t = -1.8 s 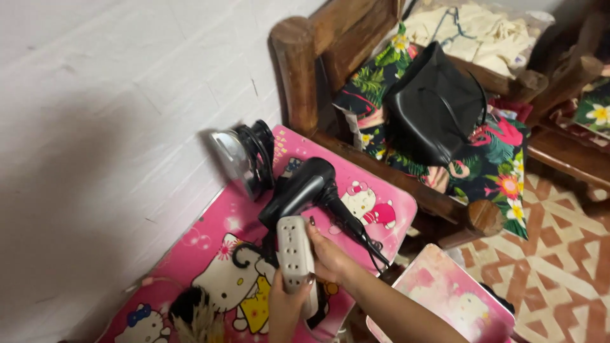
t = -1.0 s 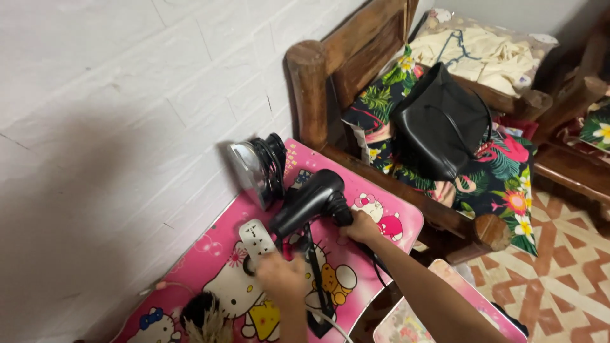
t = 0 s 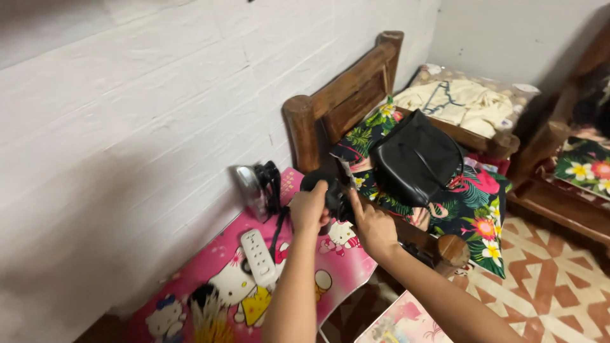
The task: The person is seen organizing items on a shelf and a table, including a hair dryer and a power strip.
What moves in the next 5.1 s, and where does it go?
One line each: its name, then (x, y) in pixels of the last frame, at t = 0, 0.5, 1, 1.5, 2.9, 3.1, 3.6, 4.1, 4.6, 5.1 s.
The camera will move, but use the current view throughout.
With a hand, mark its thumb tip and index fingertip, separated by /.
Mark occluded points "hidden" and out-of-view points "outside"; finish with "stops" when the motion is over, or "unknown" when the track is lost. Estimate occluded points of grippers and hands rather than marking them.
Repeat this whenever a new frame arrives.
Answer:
black hair dryer: (326, 193) (264, 241) outside outside outside outside outside stops
left hand: (328, 187)/(327, 202) (290, 237)/(291, 236) outside unknown
right hand: (355, 232)/(356, 190) (319, 272)/(310, 218) outside outside outside outside outside outside outside outside

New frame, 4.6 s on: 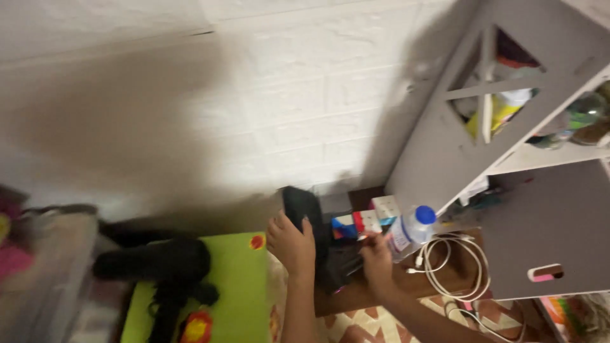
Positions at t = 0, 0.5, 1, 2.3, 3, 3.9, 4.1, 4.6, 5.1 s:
white and light blue puzzle cube: (385, 210) (385, 210) (385, 210) (385, 210) (385, 210) (387, 196) (377, 189) (375, 181) (375, 181)
clear plastic box: (335, 203) (335, 203) (335, 203) (373, 191) stops
plastic bottle with blue cap: (410, 233) (410, 233) (419, 246) stops
left hand: (308, 220)/(287, 215) (355, 212)/(359, 190) (379, 244)/(384, 215) (372, 196)/(349, 181) (340, 231)/(342, 218) (379, 215)/(374, 188) (360, 201)/(365, 181) (377, 201)/(366, 168) (377, 198)/(375, 174)
right hand: (364, 251)/(363, 237) (383, 291)/(382, 271) (389, 279)/(420, 258) (387, 269)/(405, 250) (389, 269)/(406, 251) (386, 274)/(417, 255) (384, 274)/(418, 254) stops

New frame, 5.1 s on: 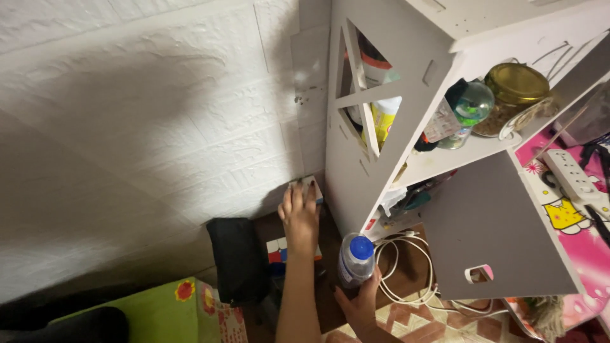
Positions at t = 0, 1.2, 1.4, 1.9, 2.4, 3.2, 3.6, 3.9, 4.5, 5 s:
white, blue and red puzzle cube: (277, 252) (290, 251) (301, 244) (330, 225) stops
blue triangular cube stand: hidden hidden hidden (284, 266) (284, 266) (284, 266) (291, 260) (288, 228) (306, 202) (327, 218)
left hand: (319, 209)/(312, 185) (300, 254)/(289, 236) (296, 263)/(288, 239) (337, 239)/(321, 221) (316, 237)/(305, 212) (268, 271)/(278, 258) (284, 268)/(286, 273) (280, 240)/(281, 236) (298, 213)/(291, 203) (312, 218)/(310, 208)

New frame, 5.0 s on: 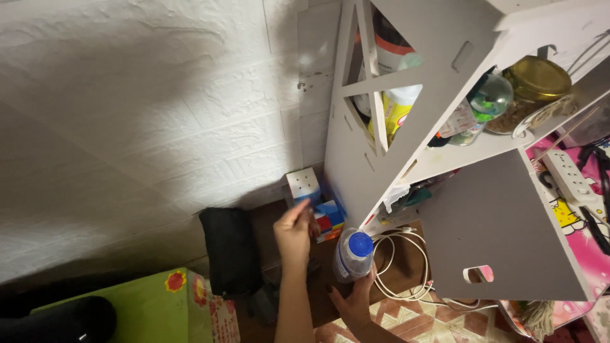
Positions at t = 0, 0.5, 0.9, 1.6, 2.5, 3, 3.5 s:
light blue triangular cube stand: hidden hidden hidden hidden (314, 206) (330, 209) (325, 208)
left hand: (307, 210)/(305, 199) (323, 220)/(315, 208) (284, 229)/(280, 215) (286, 242)/(289, 246) (308, 221)/(315, 220) (320, 215)/(328, 208) (234, 236)/(221, 254)

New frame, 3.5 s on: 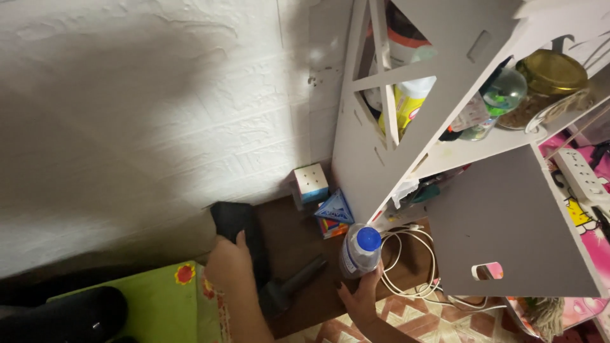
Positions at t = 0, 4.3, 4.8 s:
black pouch: (240, 238) (282, 234) (282, 234)
coiled white cable: (405, 257) (428, 235) (392, 237)
left hand: (243, 233)/(230, 251) (429, 234)/(425, 222) (389, 257)/(389, 250)
right hand: (339, 284)/(373, 255) (402, 289)/(418, 282) unknown

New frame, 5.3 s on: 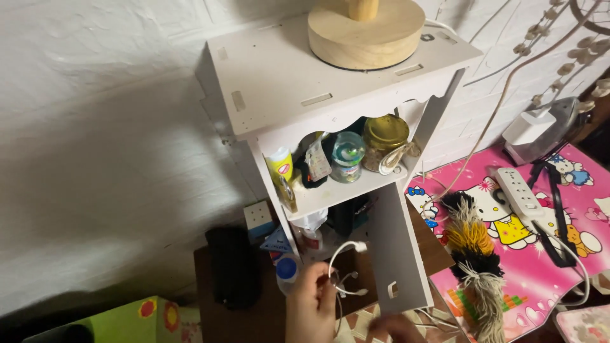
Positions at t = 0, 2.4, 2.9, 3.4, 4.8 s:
coiled white cable: (345, 267) (363, 213) (366, 207) stops
white charging cable: (360, 312) (360, 312) (322, 278) (360, 279) (335, 276)
left hand: (330, 283)/(335, 271) (365, 239)/(362, 232) (345, 320)/(340, 303) (339, 279)/(340, 273) outside

